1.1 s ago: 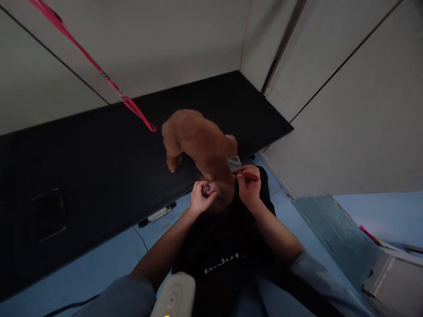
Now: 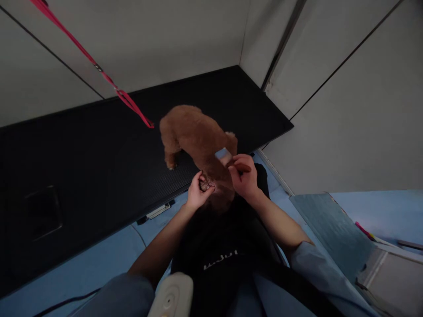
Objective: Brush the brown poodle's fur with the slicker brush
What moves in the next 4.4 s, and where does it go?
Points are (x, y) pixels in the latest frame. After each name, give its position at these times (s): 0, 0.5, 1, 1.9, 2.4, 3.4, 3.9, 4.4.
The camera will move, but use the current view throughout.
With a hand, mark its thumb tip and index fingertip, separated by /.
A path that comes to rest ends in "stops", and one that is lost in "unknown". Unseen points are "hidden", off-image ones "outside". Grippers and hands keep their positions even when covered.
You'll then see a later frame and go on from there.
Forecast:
slicker brush with orange handle: (229, 160) (226, 170) (230, 176) (240, 178) (224, 181) (216, 178) (218, 168) (245, 167)
left hand: (212, 188)/(201, 172) (211, 188)/(203, 174) (213, 185)/(207, 184) (202, 185)/(203, 187) (202, 187)/(205, 188) (212, 188)/(205, 178) (212, 189)/(202, 174) (210, 185)/(207, 181)
right hand: (225, 171)/(227, 168) (226, 174)/(227, 172) (239, 174)/(240, 172) (237, 184)/(239, 184) (230, 182)/(232, 181) (222, 173)/(223, 172) (221, 171)/(221, 169) (239, 176)/(241, 174)

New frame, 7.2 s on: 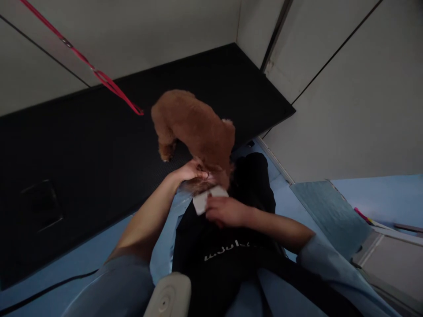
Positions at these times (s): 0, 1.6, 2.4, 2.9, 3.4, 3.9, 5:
slicker brush with orange handle: (211, 202) (252, 204) (193, 161) (152, 89) (185, 127) (127, 175) (118, 127)
brown poodle: (198, 132) (202, 140) (129, 125) (127, 119) (121, 108) (35, 100) (72, 47)
left hand: (210, 177)/(207, 175) (210, 171)/(213, 173) (130, 146)/(150, 158) outside outside unknown
right hand: (212, 221)/(212, 223) (249, 201)/(246, 199) (170, 136)/(176, 151) (137, 92)/(160, 110) (178, 117)/(186, 130) (126, 190)/(108, 174) (101, 139)/(99, 138)

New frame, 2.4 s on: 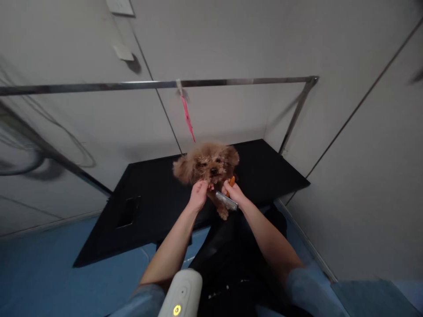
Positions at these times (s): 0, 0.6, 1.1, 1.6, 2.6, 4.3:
slicker brush with orange handle: (228, 195) (224, 161) (230, 176) (201, 191) (206, 172) (204, 155)
brown poodle: (209, 172) (214, 169) (214, 166) (206, 163) (208, 150) (200, 158)
left hand: (208, 179)/(210, 188) (216, 143)/(213, 140) (221, 132)/(212, 139) (203, 131)/(207, 138) (211, 122)/(210, 129) (209, 122)/(206, 128)
right hand: (222, 179)/(220, 188) (219, 161)/(224, 168) (228, 171)/(229, 178) (198, 199)/(196, 189) (200, 175)/(198, 175) (196, 170)/(197, 172)

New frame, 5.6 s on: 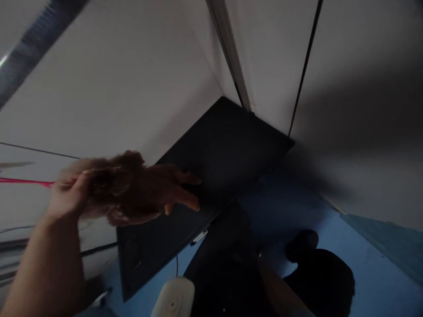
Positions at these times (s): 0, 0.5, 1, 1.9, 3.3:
slicker brush with orange handle: hidden hidden hidden (107, 198) (84, 256)
brown poodle: hidden (137, 186) (96, 214) (120, 226) (93, 270)

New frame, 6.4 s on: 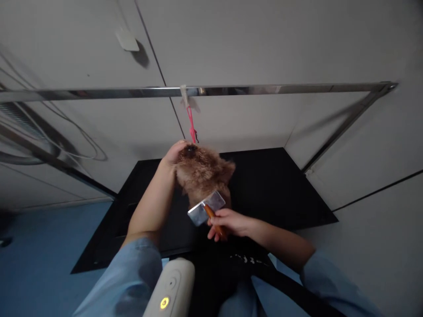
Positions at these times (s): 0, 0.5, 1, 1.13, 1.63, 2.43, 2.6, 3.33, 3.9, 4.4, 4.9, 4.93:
slicker brush with orange handle: (210, 212) (210, 212) (208, 187) (207, 206) (213, 181) (210, 198) (210, 192) (208, 183) (199, 196) (200, 198) (191, 218) (188, 222)
left hand: (192, 142)/(190, 147) (182, 141)/(177, 149) (183, 145)/(179, 150) (186, 146)/(181, 151) (204, 147)/(203, 152) (207, 142)/(198, 151) (216, 141)/(209, 150) (211, 141)/(200, 150) (214, 148)/(205, 156) (216, 145)/(206, 153) (210, 158)/(215, 152) (211, 158)/(215, 154)
right hand: (206, 216)/(210, 218) (210, 222)/(215, 222) (205, 210)/(210, 211) (205, 216)/(211, 217) (205, 200)/(209, 203) (201, 204)/(206, 209) (204, 199)/(208, 205) (198, 203)/(202, 207) (193, 202)/(197, 207) (191, 198)/(193, 204) (186, 221)/(187, 227) (184, 226)/(185, 232)

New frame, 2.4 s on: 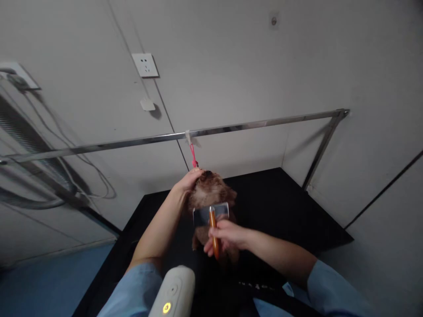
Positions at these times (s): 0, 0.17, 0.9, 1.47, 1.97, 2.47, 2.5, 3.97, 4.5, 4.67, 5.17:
slicker brush with orange handle: (213, 222) (212, 216) (210, 208) (203, 222) (204, 224) (196, 247) (193, 252) (204, 214) (200, 214) (202, 215) (204, 203)
brown poodle: (213, 205) (212, 203) (205, 203) (207, 205) (205, 202) (204, 205) (204, 207) (199, 204) stops
left hand: (208, 171)/(201, 179) (215, 169)/(210, 177) (211, 170)/(202, 178) (213, 175)/(206, 183) (215, 172)/(207, 180) (211, 184)/(215, 178) (212, 184)/(215, 180) (207, 189)/(208, 185) (207, 187)/(208, 183) stops
right hand: (204, 228)/(209, 234) (207, 223)/(211, 230) (202, 228)/(206, 233) (198, 228)/(201, 234) (195, 224)/(198, 232) (191, 251)/(192, 257) (189, 256)/(190, 263) (195, 225)/(198, 229) (197, 219)/(200, 224) (194, 223)/(198, 228) (197, 215)/(200, 220)

